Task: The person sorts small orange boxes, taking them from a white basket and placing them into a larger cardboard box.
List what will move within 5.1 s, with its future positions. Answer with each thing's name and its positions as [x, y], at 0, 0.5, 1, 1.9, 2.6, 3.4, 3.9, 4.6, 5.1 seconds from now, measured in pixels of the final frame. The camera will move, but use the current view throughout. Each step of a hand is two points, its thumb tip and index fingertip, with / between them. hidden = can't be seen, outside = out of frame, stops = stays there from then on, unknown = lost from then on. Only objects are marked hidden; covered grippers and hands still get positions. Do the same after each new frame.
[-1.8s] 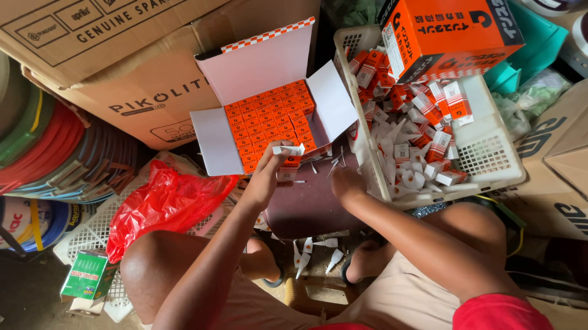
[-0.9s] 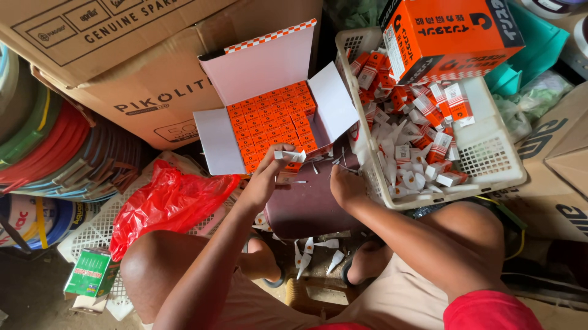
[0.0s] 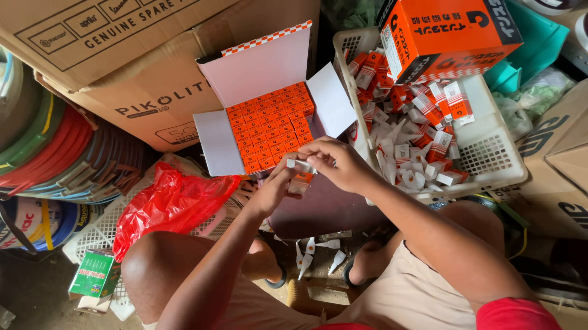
small orange glue box: [300, 175] [300, 174] [301, 167] [297, 179] [297, 178] [321, 114] [315, 110] [311, 114] [311, 116]
left hand: [302, 166]/[309, 156] [311, 174]/[312, 154] [285, 167]/[302, 159] [292, 165]/[301, 163] [294, 159]/[292, 156] [293, 161]/[281, 146] [285, 177]/[274, 150] [286, 174]/[274, 150] [334, 163]/[325, 138]
right hand: [307, 158]/[302, 153] [310, 172]/[305, 161] [313, 159]/[311, 145] [305, 164]/[295, 157] [303, 164]/[293, 157] [330, 118]/[326, 104] [318, 117]/[317, 110] [313, 126]/[314, 115] [394, 164]/[399, 162]

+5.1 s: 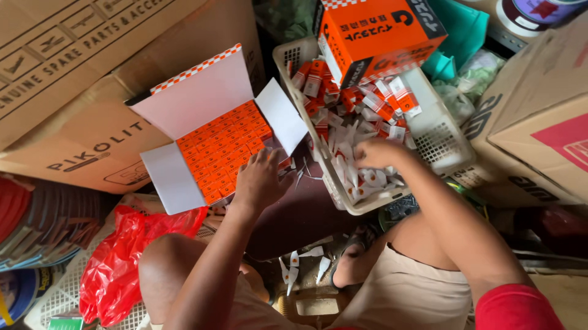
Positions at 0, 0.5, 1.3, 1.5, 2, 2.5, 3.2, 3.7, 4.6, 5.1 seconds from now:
small orange glue box: hidden hidden [323, 111] [324, 107] [298, 164] [284, 172] [272, 175] [274, 188] [271, 198] [269, 209]
small white glue bottle: hidden hidden [335, 113] [344, 106] [325, 146] [310, 155] [304, 152] [301, 153] [292, 165] [278, 187]
left hand: [293, 177]/[281, 153] [297, 174]/[286, 155] [270, 179]/[261, 156] [274, 176]/[266, 154] [302, 186]/[309, 167] [293, 193]/[276, 163] [291, 189]/[262, 172] [253, 178]/[279, 166] [254, 181]/[285, 190] [263, 184]/[282, 204]
right hand: [354, 166]/[359, 162] [356, 164]/[358, 145] [331, 124]/[336, 125] [338, 111]/[353, 117] [317, 153]/[310, 153] [295, 166]/[297, 155] [289, 167]/[290, 163] [287, 167]/[292, 162] [296, 174]/[288, 168] [289, 183]/[284, 178]

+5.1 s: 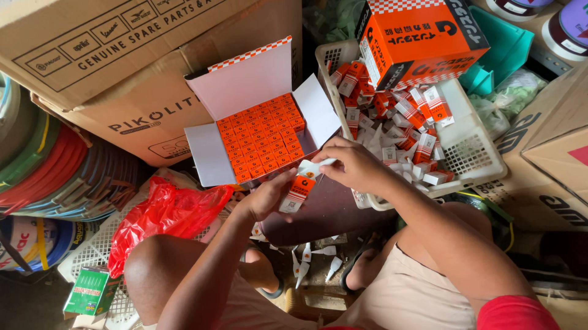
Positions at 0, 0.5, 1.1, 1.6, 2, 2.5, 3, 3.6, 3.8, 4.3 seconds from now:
small orange glue box: [298, 192] [290, 190] [281, 183] [271, 177] [273, 177] [276, 180] [287, 185] [275, 171] [279, 169] [284, 177]
small white glue bottle: [311, 170] [297, 168] hidden hidden hidden hidden hidden hidden hidden hidden
thin white nozzle tip: hidden hidden hidden hidden [297, 185] hidden hidden [291, 166] [288, 160] hidden
left hand: [296, 167]/[310, 189] [285, 166]/[304, 187] [277, 162]/[290, 178] [261, 155]/[284, 170] [259, 158]/[284, 174] [261, 163]/[290, 169] [274, 186]/[300, 175] [262, 167]/[287, 162] [269, 161]/[286, 160] [279, 172]/[285, 181]
right hand: [322, 167]/[318, 162] [304, 163]/[292, 147] [301, 154]/[298, 152] [296, 196]/[290, 194] [304, 196]/[306, 198] [304, 192]/[307, 195] [307, 194]/[309, 197] [301, 171]/[300, 171] [300, 165]/[296, 166] [292, 169]/[288, 170]

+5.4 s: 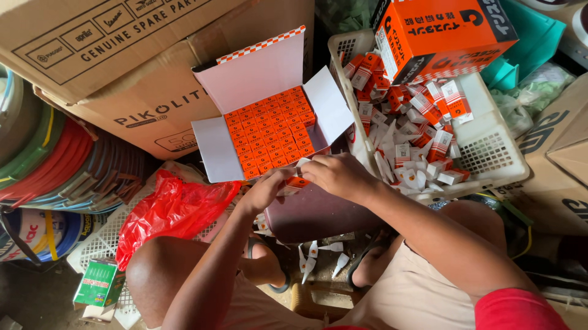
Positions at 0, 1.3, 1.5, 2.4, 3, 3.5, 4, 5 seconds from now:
small orange glue box: [298, 178] [306, 176] [307, 178] [301, 182] [306, 186] [306, 184] [305, 180] [313, 123]
left hand: [292, 171]/[302, 179] [287, 152]/[319, 170] [288, 158]/[317, 172] [298, 165]/[317, 176] [302, 162]/[327, 176] [297, 160]/[318, 175] [303, 162]/[312, 168] [284, 178]/[269, 146]
right hand: [303, 175]/[307, 171] [321, 151]/[318, 142] [316, 161]/[313, 149] [321, 169]/[305, 164] [309, 168]/[301, 158] [313, 164]/[302, 158] [312, 174]/[307, 159] [318, 128]/[318, 116]

